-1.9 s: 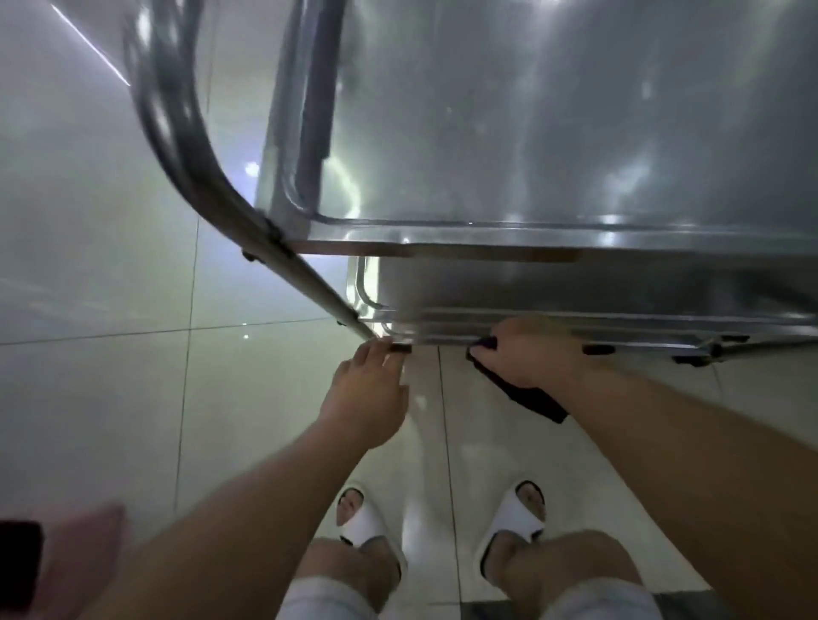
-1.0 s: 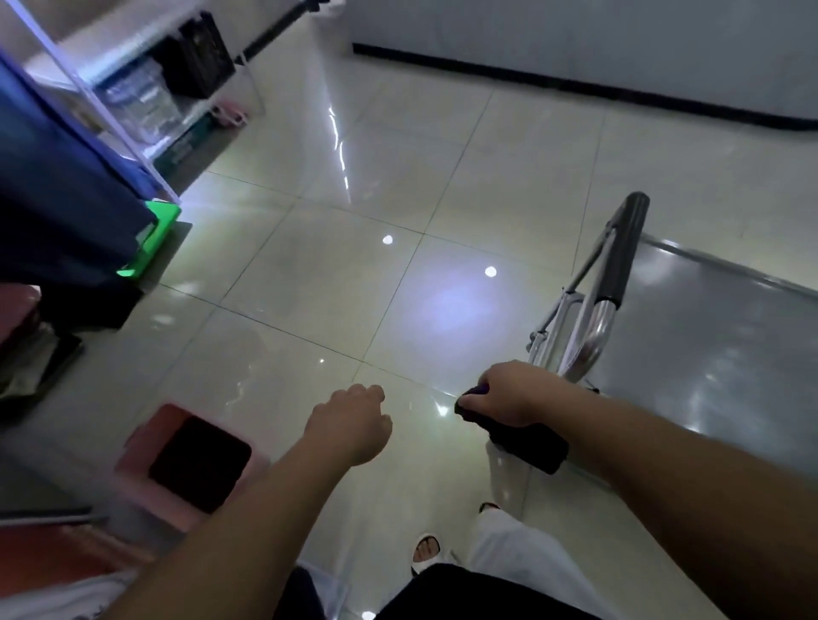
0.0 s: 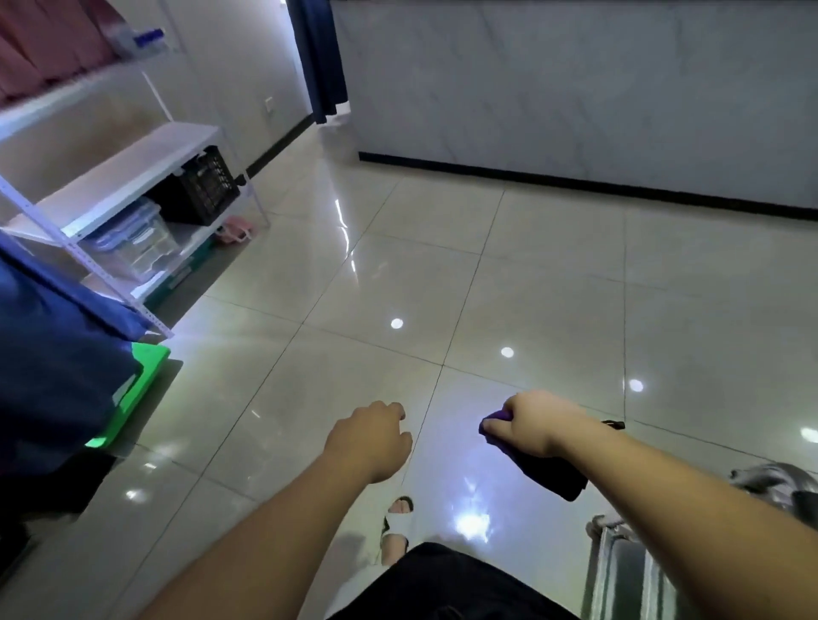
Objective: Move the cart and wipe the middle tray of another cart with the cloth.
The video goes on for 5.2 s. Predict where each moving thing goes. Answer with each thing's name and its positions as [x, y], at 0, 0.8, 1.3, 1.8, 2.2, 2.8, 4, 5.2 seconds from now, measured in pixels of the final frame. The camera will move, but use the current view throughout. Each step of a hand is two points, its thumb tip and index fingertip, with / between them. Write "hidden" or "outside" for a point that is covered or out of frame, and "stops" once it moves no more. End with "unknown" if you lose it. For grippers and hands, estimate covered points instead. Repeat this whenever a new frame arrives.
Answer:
dark purple cloth: [539, 467] [637, 302] [760, 260] outside outside outside outside outside
left hand: [405, 428]/[400, 409] [568, 245]/[567, 243] [681, 199]/[676, 201] [809, 180]/[809, 184] outside outside outside outside
right hand: [487, 420]/[513, 433] [629, 263]/[640, 288] [756, 228]/[765, 248] outside outside outside outside outside

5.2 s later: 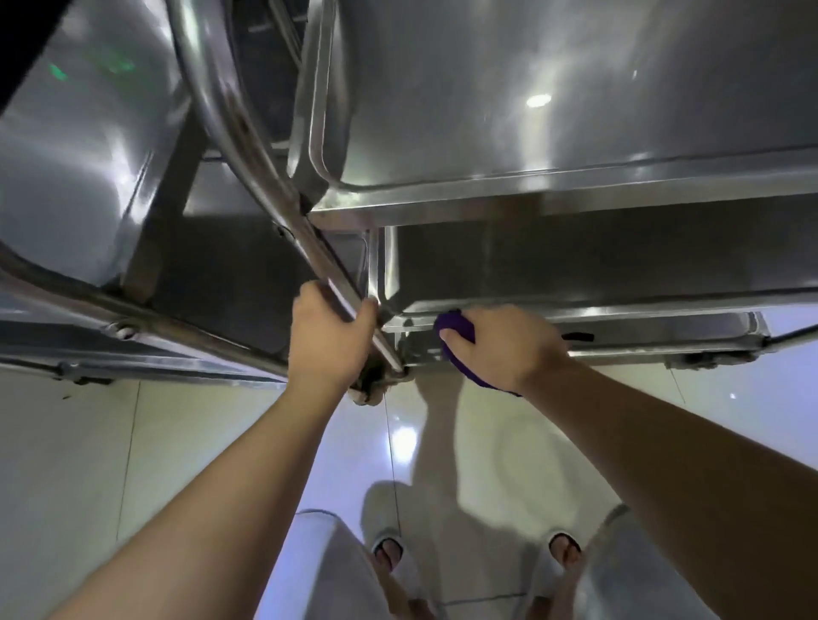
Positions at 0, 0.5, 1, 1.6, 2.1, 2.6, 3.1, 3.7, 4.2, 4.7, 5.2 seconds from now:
dark purple cloth: [460, 345] [413, 295] [401, 242] [559, 221] [411, 265] [579, 272] [544, 226] [473, 222] [503, 281] [579, 278] [579, 277]
left hand: [370, 297]/[341, 294] [362, 275]/[358, 289] [362, 277]/[359, 294] [358, 277]/[352, 294] [362, 278]/[363, 294] [361, 278]/[366, 293] [359, 278]/[365, 295] [359, 279]/[358, 293] [360, 280]/[360, 287] [374, 321]/[357, 314] [524, 305]/[517, 280]
right hand: [445, 325]/[470, 337] [386, 316]/[392, 299] [373, 248]/[369, 222] [524, 206]/[543, 187] [379, 282]/[377, 251] [531, 265]/[556, 238] [513, 221]/[517, 201] [441, 229]/[443, 207] [472, 291]/[468, 260] [545, 275]/[551, 243] [546, 276]/[550, 243]

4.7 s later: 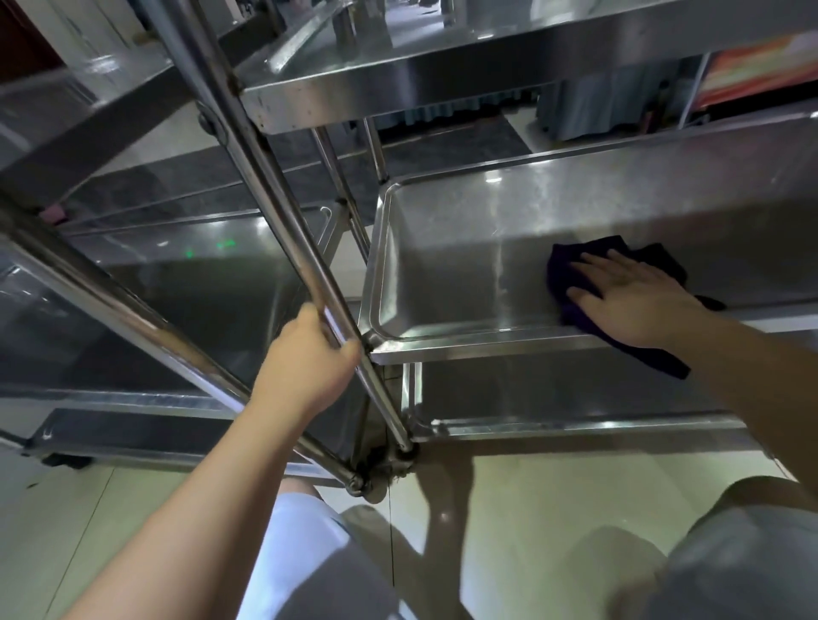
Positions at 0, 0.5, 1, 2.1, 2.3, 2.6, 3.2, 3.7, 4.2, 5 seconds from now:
dark purple cloth: [613, 289] [613, 288] [628, 282] [608, 231] [696, 197] outside [656, 213] outside [720, 273] [668, 267]
left hand: [354, 333]/[336, 327] [543, 299]/[531, 278] [563, 260]/[555, 261] [550, 284]/[538, 262] [568, 280]/[544, 262] [574, 281]/[547, 264] [570, 282]/[546, 266] [556, 294]/[539, 276] [574, 284]/[547, 269] [564, 276]/[544, 267]
right hand: [569, 285]/[571, 257] [570, 287]/[571, 257] [580, 284]/[573, 257] [583, 243]/[565, 224] [658, 197]/[646, 192] outside [632, 213]/[616, 201] outside [659, 278]/[673, 246] [617, 281]/[614, 247]

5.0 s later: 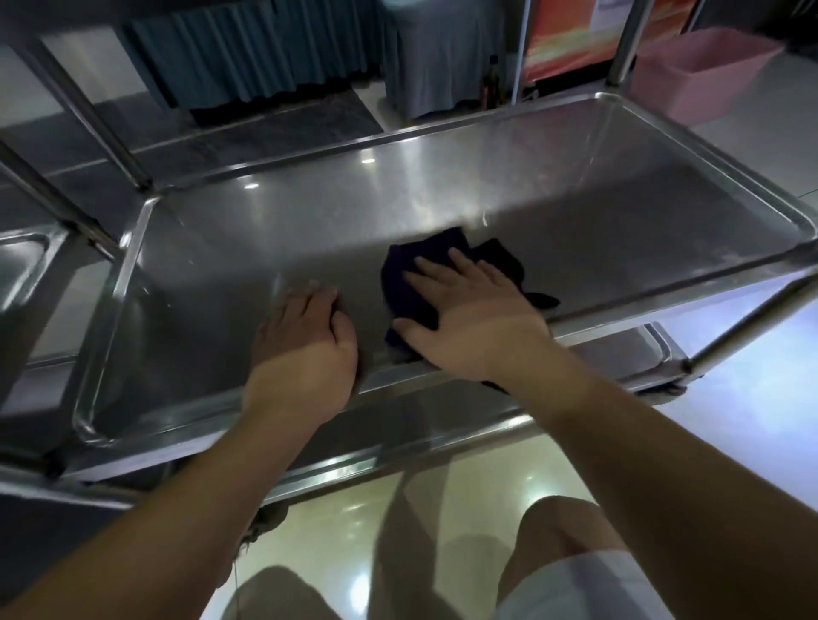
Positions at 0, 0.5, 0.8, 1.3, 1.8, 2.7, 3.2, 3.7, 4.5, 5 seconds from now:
dark purple cloth: [454, 288] [425, 317] [420, 320] [414, 326] [341, 461] [349, 494] [346, 468] [243, 482] [284, 394] [351, 373]
left hand: [334, 318]/[328, 298] [322, 310]/[331, 311] [331, 309]/[339, 328] [319, 346]/[329, 334] [242, 544]/[261, 521] [251, 530]/[262, 508] [252, 529]/[259, 529] [192, 514]/[181, 490] [179, 476]/[180, 497] [179, 477]/[179, 499]
right hand: [396, 316]/[402, 265] [392, 335]/[419, 341] [388, 328]/[418, 333] [378, 326]/[419, 330] [303, 457]/[374, 461] [295, 448]/[342, 466] [304, 429]/[331, 442] [224, 484]/[259, 478] [253, 404]/[259, 380] [318, 375]/[337, 353]

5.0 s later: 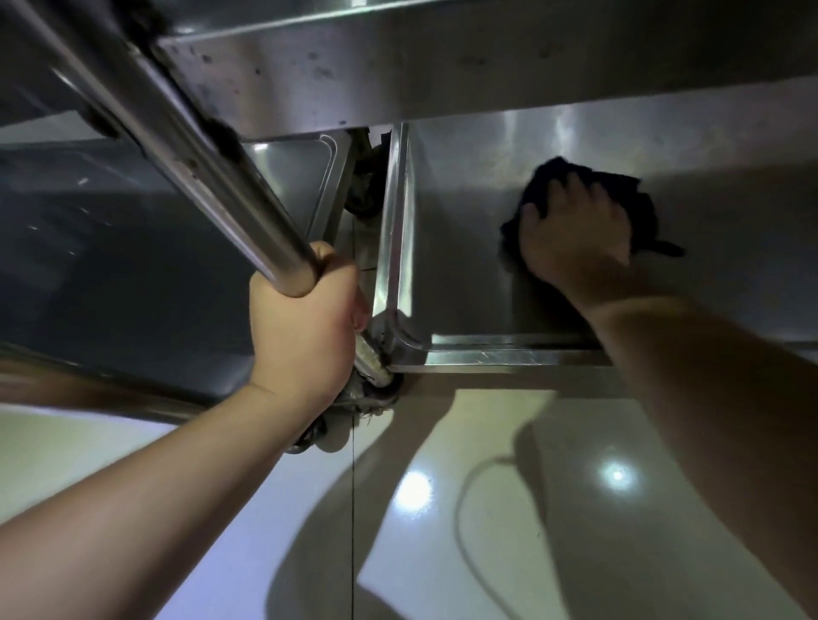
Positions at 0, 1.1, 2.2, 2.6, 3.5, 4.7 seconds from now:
dark purple cloth: [582, 217] [438, 315] [458, 282] [568, 309] [719, 315] outside
left hand: [345, 274]/[344, 307] [345, 272]/[349, 303] [343, 282]/[348, 310] [345, 289]/[363, 309] [535, 417]/[535, 425] [633, 314]/[596, 271]
right hand: [531, 207]/[556, 187] [386, 342]/[377, 299] [417, 301]/[408, 262] [535, 335]/[503, 295] [684, 329]/[641, 287] outside

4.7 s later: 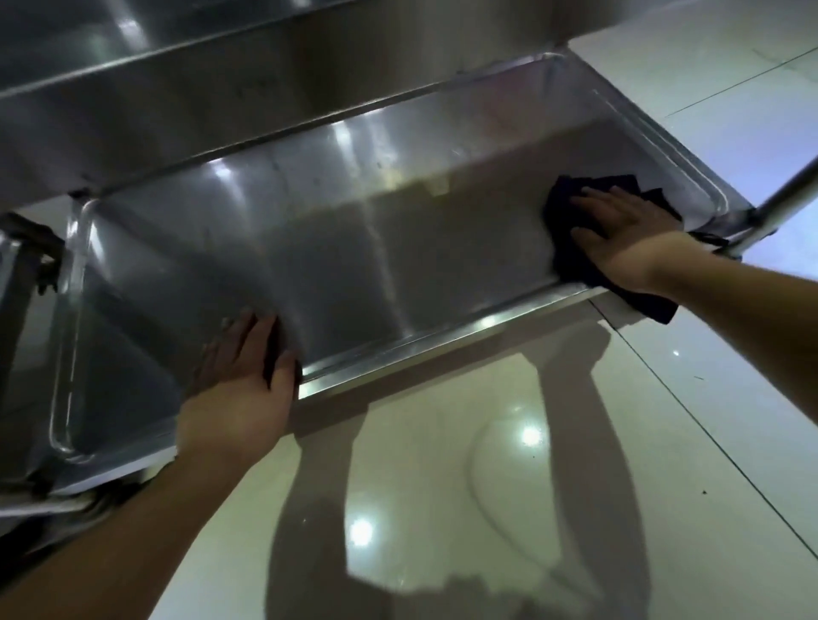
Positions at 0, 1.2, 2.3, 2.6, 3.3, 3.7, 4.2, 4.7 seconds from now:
dark purple cloth: [611, 236] [655, 167] [662, 224] [471, 291] [629, 250] [401, 348] [404, 401] outside
left hand: [283, 353]/[265, 318] [288, 354]/[269, 319] [286, 358]/[270, 322] [284, 357]/[269, 322] [282, 360]/[272, 326] [282, 360]/[272, 324] [287, 394]/[274, 370] outside
right hand: [574, 228]/[570, 200] [617, 156]/[629, 156] [629, 204]/[670, 206] [440, 309]/[465, 296] [624, 218]/[634, 238] [380, 354]/[404, 347] [329, 370]/[378, 374] outside

